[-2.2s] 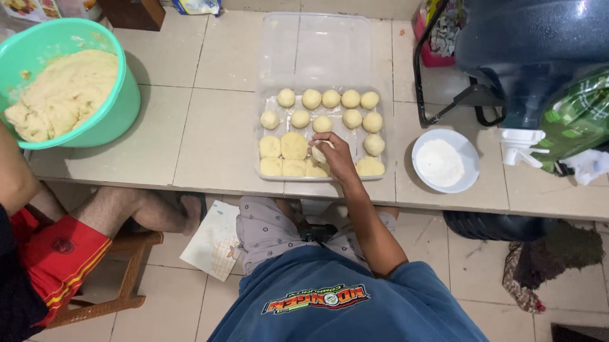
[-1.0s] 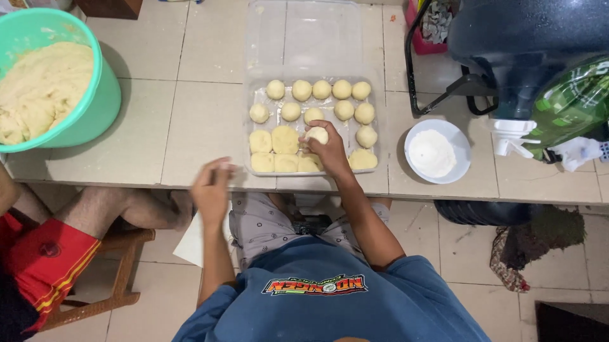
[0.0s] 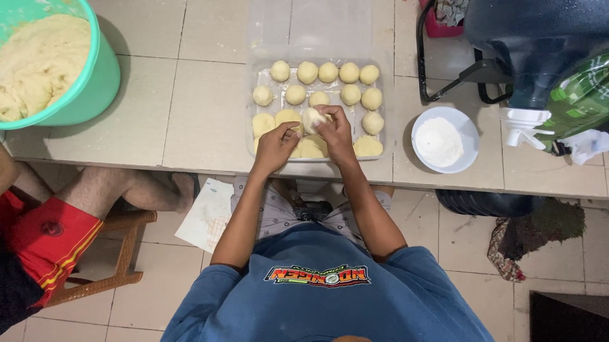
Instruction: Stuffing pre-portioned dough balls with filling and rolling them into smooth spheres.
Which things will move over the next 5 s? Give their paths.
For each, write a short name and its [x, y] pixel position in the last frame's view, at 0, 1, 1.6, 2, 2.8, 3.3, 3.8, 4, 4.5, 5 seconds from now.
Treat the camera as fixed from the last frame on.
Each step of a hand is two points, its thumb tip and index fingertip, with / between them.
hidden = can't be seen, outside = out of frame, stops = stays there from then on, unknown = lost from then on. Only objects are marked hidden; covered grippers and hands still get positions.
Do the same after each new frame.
pale dough ball: [314, 119] [327, 124] [323, 125] [312, 126] [297, 134] [288, 149] [298, 135] [271, 152] [305, 132] [269, 151]
left hand: [299, 136]/[299, 126] [299, 138]/[300, 128] [299, 137]/[301, 128] [306, 145]/[302, 123] [291, 125]/[297, 115] [278, 131]/[281, 109] [279, 142]/[303, 121] [264, 129]/[279, 107] [278, 135]/[303, 113] [223, 122]/[250, 90]
right hand: [316, 121]/[321, 111] [319, 118]/[325, 114] [319, 118]/[315, 111] [320, 112]/[313, 104] [306, 116]/[303, 96] [276, 155]/[276, 119] [285, 132]/[296, 88] [258, 199]/[248, 161] [293, 129]/[308, 82] [271, 201]/[257, 168]

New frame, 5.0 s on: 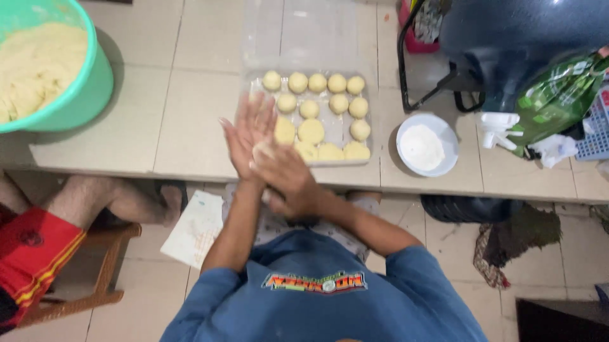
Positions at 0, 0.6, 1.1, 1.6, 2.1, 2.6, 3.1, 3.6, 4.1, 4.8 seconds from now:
pale dough ball: [264, 151] [275, 142] [281, 144] [287, 146] [264, 154] [292, 139] [265, 151] [283, 153] [275, 150] [276, 144]
left hand: [219, 123]/[246, 94] [236, 130]/[260, 110] [256, 139]/[267, 128] [270, 143]/[279, 125] [255, 140]/[271, 125] [273, 136]/[289, 121] [228, 127]/[251, 111] [274, 148]/[279, 140] [242, 142]/[263, 126] [247, 140]/[268, 119]
right hand: [265, 200]/[252, 167] [267, 155]/[272, 114] [265, 193]/[261, 151] [280, 139]/[287, 102] [257, 193]/[246, 159] [284, 135]/[293, 98] [264, 178]/[259, 154] [274, 151]/[275, 124] [280, 158]/[272, 129] [282, 149]/[275, 122]

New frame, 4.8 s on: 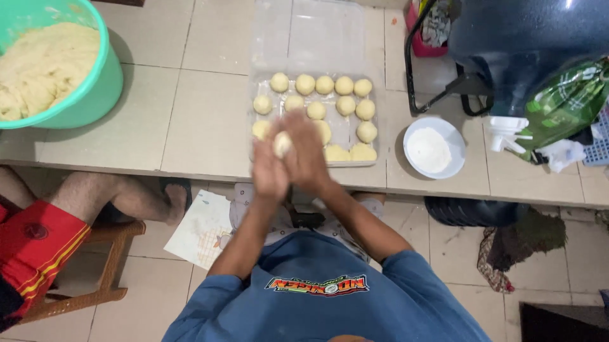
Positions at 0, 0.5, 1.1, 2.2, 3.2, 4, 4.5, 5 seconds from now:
pale dough ball: [283, 144] [277, 154] [270, 164] [278, 175] [275, 162] [346, 118] [342, 127] [343, 127]
left hand: [254, 140]/[275, 120] [258, 141]/[276, 122] [252, 152]/[263, 141] [241, 149]/[259, 126] [253, 144]/[274, 145] [266, 122]/[267, 113] stops
right hand: [289, 149]/[282, 123] [270, 182]/[265, 155] [269, 201]/[256, 173] [275, 185]/[270, 157] [268, 199]/[259, 168] [339, 126]/[346, 107] [339, 130]/[344, 112] [311, 124]/[323, 124]

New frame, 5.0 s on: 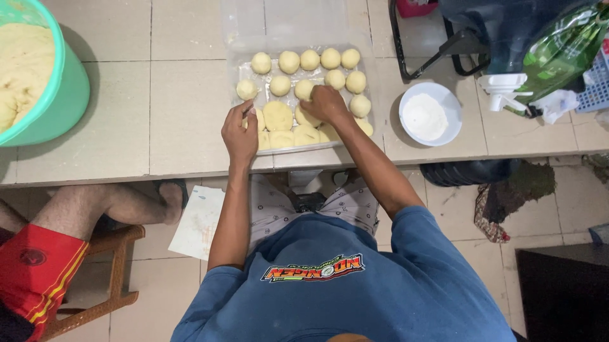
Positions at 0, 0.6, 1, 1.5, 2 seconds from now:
flattened dough disc: [305, 116] [305, 115] [302, 114] [306, 104] [287, 115]
left hand: [251, 111]/[252, 102] [251, 110]/[251, 101] [250, 111]/[251, 102] [281, 116]/[277, 103] [274, 111]/[288, 107]
right hand: [301, 105]/[313, 103] [300, 107]/[313, 107] [300, 118]/[305, 102] [307, 98]/[309, 85] [303, 107]/[284, 115]

